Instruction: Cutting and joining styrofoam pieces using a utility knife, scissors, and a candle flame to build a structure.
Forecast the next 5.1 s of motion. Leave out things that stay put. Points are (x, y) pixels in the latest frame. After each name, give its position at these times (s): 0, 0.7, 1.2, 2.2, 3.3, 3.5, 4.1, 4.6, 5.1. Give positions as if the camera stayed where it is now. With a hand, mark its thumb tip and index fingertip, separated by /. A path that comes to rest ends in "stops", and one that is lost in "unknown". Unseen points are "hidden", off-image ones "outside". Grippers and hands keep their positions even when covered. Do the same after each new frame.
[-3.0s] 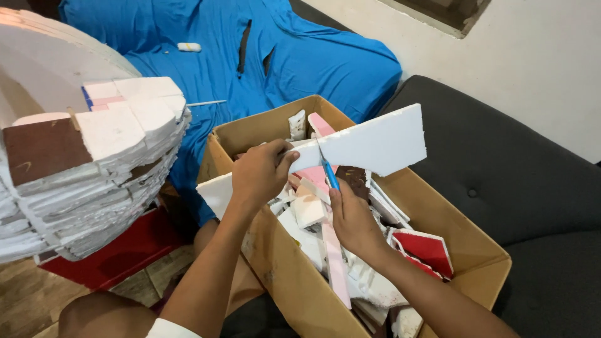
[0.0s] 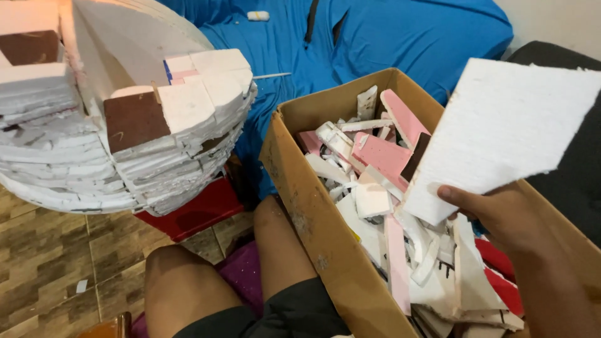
white styrofoam piece: (502, 131) (299, 19) (243, 47) (239, 66) (243, 65) (239, 70) (263, 49) (295, 109) (317, 107)
blue utility knife: hidden hidden (279, 57) (267, 67) (290, 68) (275, 71) (307, 61) (342, 79) (362, 67)
left hand: outside/(456, 319) (246, 36)/(231, 42) (239, 60)/(222, 55) (234, 73)/(218, 66) (237, 73)/(217, 68) (234, 78)/(216, 71) (268, 21)/(251, 31) (309, 85)/(293, 85) (339, 79)/(309, 95)
right hand: (441, 189)/(455, 185) (277, 64)/(290, 63) (257, 60)/(266, 66) (250, 75)/(261, 79) (287, 64)/(279, 71) (268, 72)/(266, 73) (294, 66)/(309, 61) (340, 106)/(346, 71) (361, 96)/(362, 59)

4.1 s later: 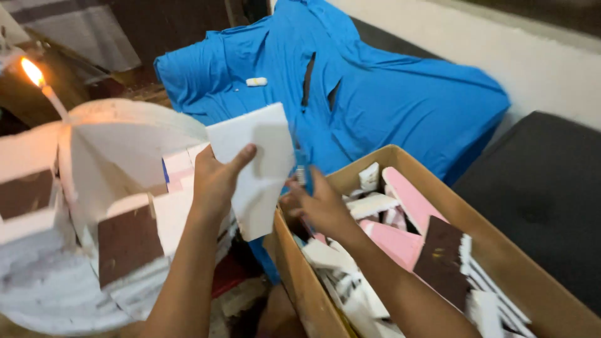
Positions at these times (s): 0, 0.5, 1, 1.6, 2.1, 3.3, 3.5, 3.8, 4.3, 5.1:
white styrofoam piece: (255, 164) (290, 236) (311, 249) (306, 260) (313, 259) (312, 212) (280, 176) (325, 262) (343, 272) (301, 203)
blue utility knife: (300, 167) (335, 216) (353, 223) (341, 229) (346, 234) (353, 261) (354, 267) (415, 239) (413, 241) (343, 204)
left hand: (258, 142)/(244, 146) (302, 216)/(287, 209) (331, 227)/(302, 234) (310, 215)/(298, 243) (310, 213)/(302, 237) (298, 170)/(297, 185) (259, 153)/(259, 148) (317, 212)/(309, 224) (342, 230)/(331, 232) (274, 161)/(271, 158)
right hand: (287, 177)/(303, 164) (335, 248)/(339, 203) (355, 260)/(353, 207) (346, 266)/(344, 225) (348, 270)/(349, 232) (364, 303)/(363, 259) (366, 302)/(365, 268) (391, 237)/(387, 226) (365, 262)/(389, 250) (318, 217)/(329, 206)

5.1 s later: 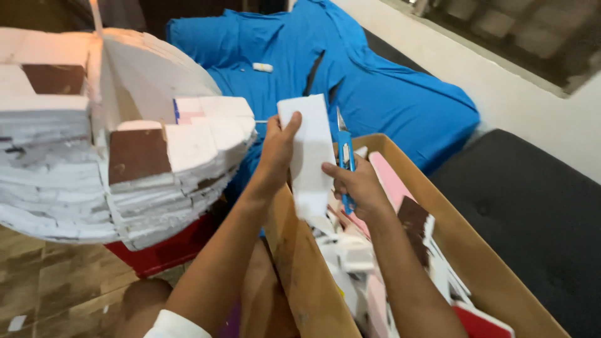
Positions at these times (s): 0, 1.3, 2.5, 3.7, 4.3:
white styrofoam piece: (308, 153) (245, 113) (248, 114) (265, 142) (246, 172)
blue utility knife: (345, 158) (263, 110) (273, 110) (273, 87) (295, 132)
left hand: (294, 109)/(286, 112) (237, 113)/(237, 109) (245, 123)/(234, 117) (247, 147)/(232, 139) (249, 204)/(248, 186)
right hand: (323, 164)/(332, 159) (250, 116)/(258, 120) (266, 115)/(266, 119) (292, 120)/(280, 96) (272, 143)/(271, 136)

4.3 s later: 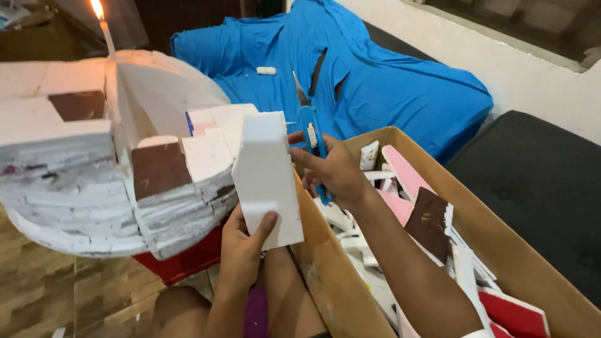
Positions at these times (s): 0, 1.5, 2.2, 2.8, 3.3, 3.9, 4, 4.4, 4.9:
white styrofoam piece: (266, 180) (294, 192) (326, 191) (324, 197) (331, 207) (327, 204) (330, 210) (332, 214) (332, 209)
blue utility knife: (312, 136) (354, 191) (380, 176) (373, 185) (362, 198) (358, 201) (360, 204) (358, 207) (357, 211)
left hand: (273, 212)/(269, 194) (294, 204)/(285, 197) (324, 205)/(319, 191) (334, 188)/(323, 178) (331, 178)/(329, 176) (330, 180)/(329, 179) (337, 182)/(333, 183) (340, 184)/(332, 182) (338, 177)/(331, 179)
right hand: (290, 149)/(287, 143) (361, 199)/(356, 155) (385, 191)/(371, 169) (381, 203)/(365, 180) (374, 217)/(358, 195) (366, 219)/(354, 218) (367, 221)/(355, 224) (364, 222)/(357, 231) (365, 230)/(359, 233)

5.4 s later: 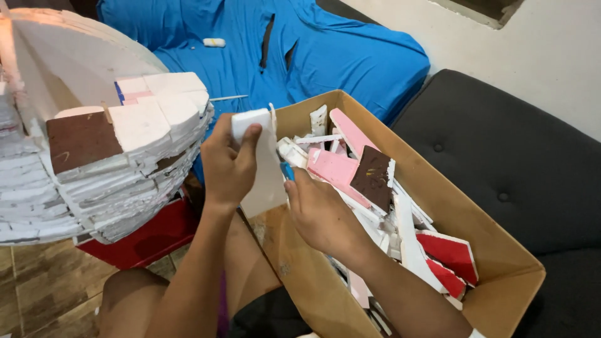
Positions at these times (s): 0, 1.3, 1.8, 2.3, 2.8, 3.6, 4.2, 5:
white styrofoam piece: (259, 160) (249, 161) (242, 154) (241, 152) (245, 166) (252, 176) (243, 179) (241, 172)
blue utility knife: (286, 171) (276, 174) (274, 171) (272, 171) (289, 169) (289, 189) (283, 193) (303, 164)
left hand: (259, 126)/(254, 130) (243, 116)/(237, 123) (238, 110)/(232, 113) (257, 167)/(248, 166) (240, 169)/(238, 170) (248, 175)/(251, 175) (234, 180)/(241, 178) (247, 186)/(232, 178)
right hand: (293, 181)/(291, 186) (280, 185)/(282, 195) (279, 180)/(282, 186) (277, 178)/(277, 184) (299, 173)/(281, 160) (297, 189)/(279, 180) (296, 196)/(278, 188) (275, 167)/(284, 172)

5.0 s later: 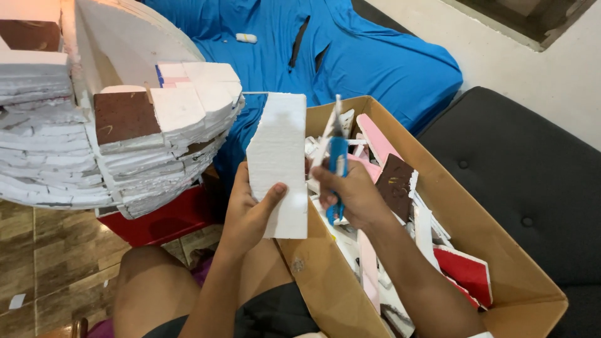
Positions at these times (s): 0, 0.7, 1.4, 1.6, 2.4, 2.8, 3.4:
white styrofoam piece: (279, 164) (278, 86) (239, 70) (238, 37) (229, 81) stops
blue utility knife: (337, 164) (319, 117) (269, 74) (270, 54) (255, 85) (252, 83) (250, 78)
left hand: (284, 179)/(269, 170) (254, 96)/(255, 100) (227, 71)/(216, 61) (232, 55)/(217, 43) (212, 77)/(212, 69) (215, 75)/(209, 72) (219, 79)/(208, 75)
right hand: (310, 164)/(317, 170) (294, 110)/(303, 116) (253, 79)/(258, 78) (252, 62)/(257, 60) (238, 89)/(243, 89) stops

